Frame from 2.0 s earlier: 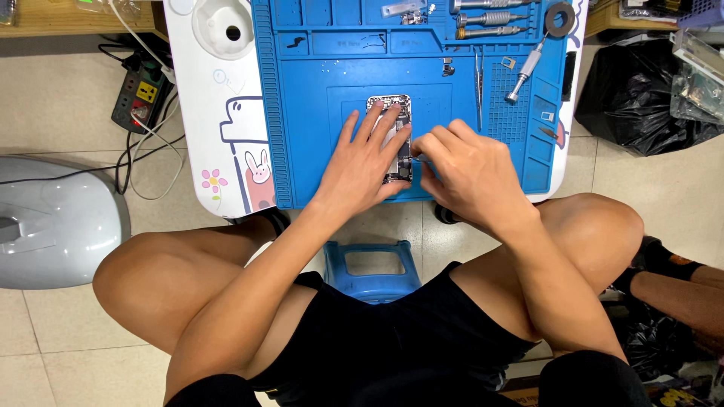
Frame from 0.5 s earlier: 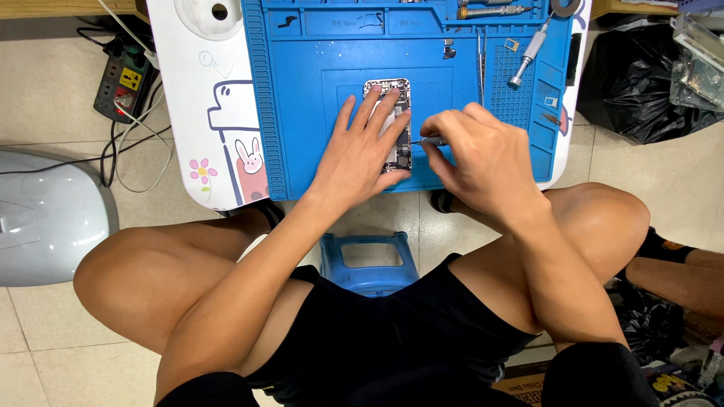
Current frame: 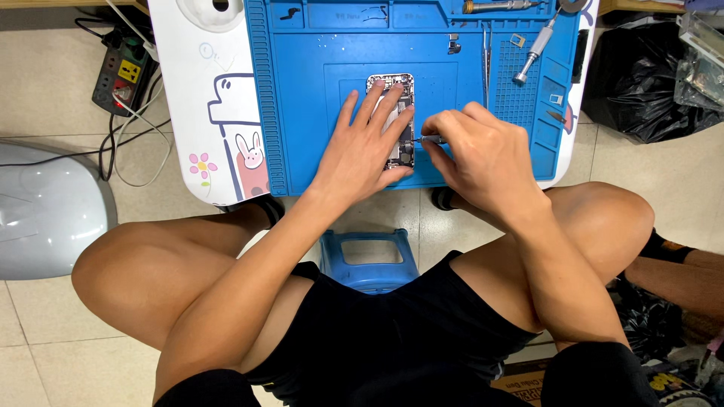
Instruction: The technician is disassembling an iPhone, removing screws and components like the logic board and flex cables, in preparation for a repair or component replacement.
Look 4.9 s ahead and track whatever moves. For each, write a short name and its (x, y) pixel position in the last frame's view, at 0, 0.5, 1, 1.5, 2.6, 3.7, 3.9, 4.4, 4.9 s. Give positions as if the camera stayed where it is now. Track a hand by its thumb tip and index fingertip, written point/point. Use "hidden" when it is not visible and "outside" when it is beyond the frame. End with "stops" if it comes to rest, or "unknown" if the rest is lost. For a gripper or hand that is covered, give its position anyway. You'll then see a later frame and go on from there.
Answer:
light blue precision screwdriver: (437, 139) (434, 140) (431, 141) (431, 140) (420, 140) (424, 141) stops
right hand: (429, 141)/(431, 133) (425, 141)/(429, 136) (424, 143)/(428, 138) (423, 141)/(427, 135) (426, 141)/(416, 134) (426, 144)/(428, 135) (431, 145)/(425, 135) (416, 136)/(453, 149) (424, 150)/(435, 144)

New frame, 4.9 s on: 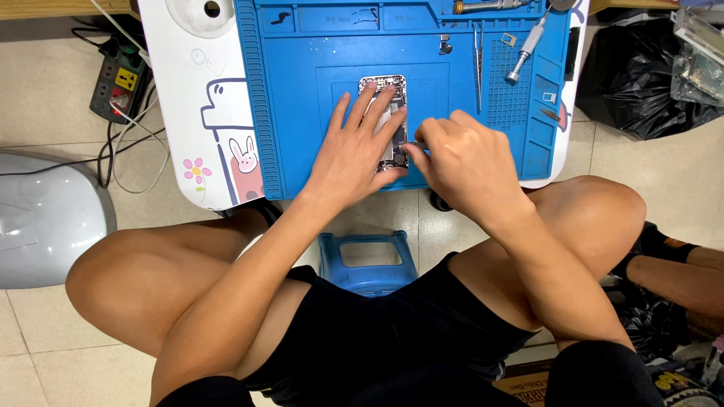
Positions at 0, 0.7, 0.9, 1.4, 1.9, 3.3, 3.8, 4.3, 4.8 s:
right hand: (416, 150)/(426, 143) (416, 142)/(414, 139) (414, 146)/(417, 139) (410, 134)/(446, 148) (423, 138)/(436, 148) (421, 140)/(428, 144) (432, 140)/(418, 137) (413, 146)/(422, 135) (422, 148)/(421, 143)

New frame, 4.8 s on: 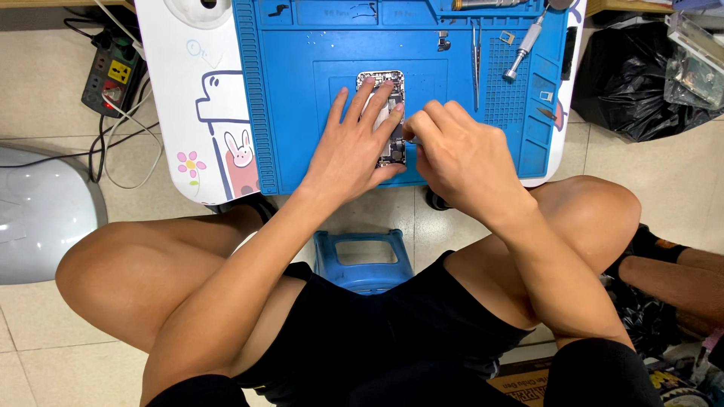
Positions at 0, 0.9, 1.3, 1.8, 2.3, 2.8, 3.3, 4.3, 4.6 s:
light blue precision screwdriver: (412, 140) (414, 140) (416, 140) (419, 137) (410, 138) (423, 135) (419, 138) (428, 136) (430, 135)
right hand: (421, 143)/(420, 138) (425, 144)/(417, 139) (431, 136)/(417, 130) (411, 138)/(422, 123) (419, 142)/(420, 140) (413, 145)/(411, 113) (418, 134)/(418, 122) (425, 134)/(423, 125) (424, 133)/(425, 126)

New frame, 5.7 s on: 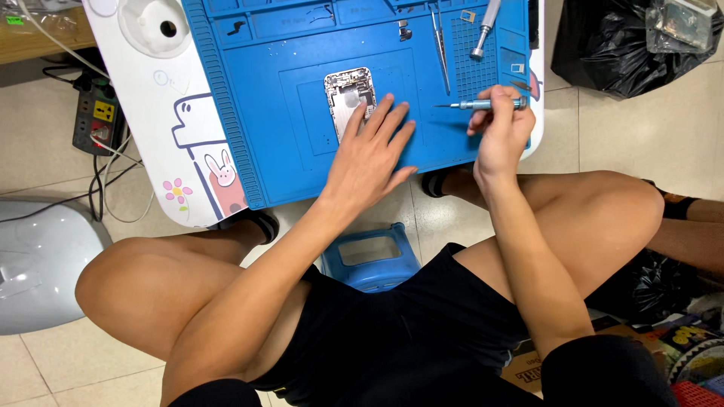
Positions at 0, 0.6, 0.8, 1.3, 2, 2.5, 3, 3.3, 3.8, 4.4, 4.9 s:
light blue precision screwdriver: (484, 104) (466, 103) (466, 102) (467, 101) (472, 99) (482, 97) (540, 42) (546, 12) (517, 10) (499, 28) (499, 28)
curved metal tweezers: (440, 50) (440, 50) (440, 50) (440, 50) (440, 50) (440, 50) (440, 50) (440, 50) (440, 50) (443, 48) (467, 76)
left hand: (416, 170)/(414, 126) (423, 169)/(420, 119) (421, 168)/(420, 118) (423, 166)/(420, 116) (425, 169)/(424, 110) (425, 168)/(426, 113) (419, 167)/(422, 114) (408, 163)/(416, 115) (383, 162)/(370, 106) (373, 164)/(358, 101) (373, 164)/(358, 98)
right hand: (499, 87)/(484, 97) (481, 83)/(465, 97) (480, 82)/(464, 97) (480, 81)/(464, 97) (485, 79)/(470, 95) (498, 75)/(481, 91) (551, 41)/(548, 44) (549, 23)/(554, 17) (512, 35)/(516, 24) (437, 44)/(445, 48) (452, 94)/(459, 75)

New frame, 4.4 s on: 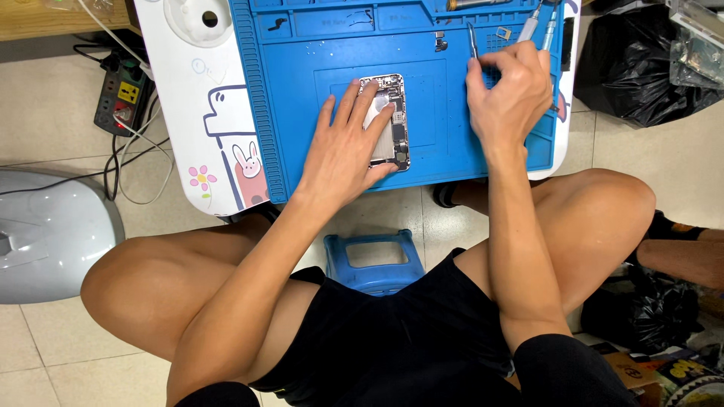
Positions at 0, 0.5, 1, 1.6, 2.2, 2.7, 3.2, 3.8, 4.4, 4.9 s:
opened iPhone chassis: (384, 123) (383, 123) (380, 124) (375, 139) (361, 134) stops
curved metal tweezers: (476, 61) (499, 91) (423, 146) (433, 126) (420, 128) (403, 136) (400, 136) (397, 137) (393, 138) (391, 139)
left hand: (397, 168)/(390, 106) (397, 169)/(390, 103) (395, 170)/(375, 106) (363, 115)/(352, 93) (339, 109)/(336, 114) (358, 120)/(347, 117) (361, 122)/(358, 116) unknown
right hand: (473, 57)/(481, 62) (487, 108)/(496, 90) (402, 153)/(410, 150) (402, 123)/(404, 127) (410, 112)/(403, 109) (385, 130)/(387, 127) stops

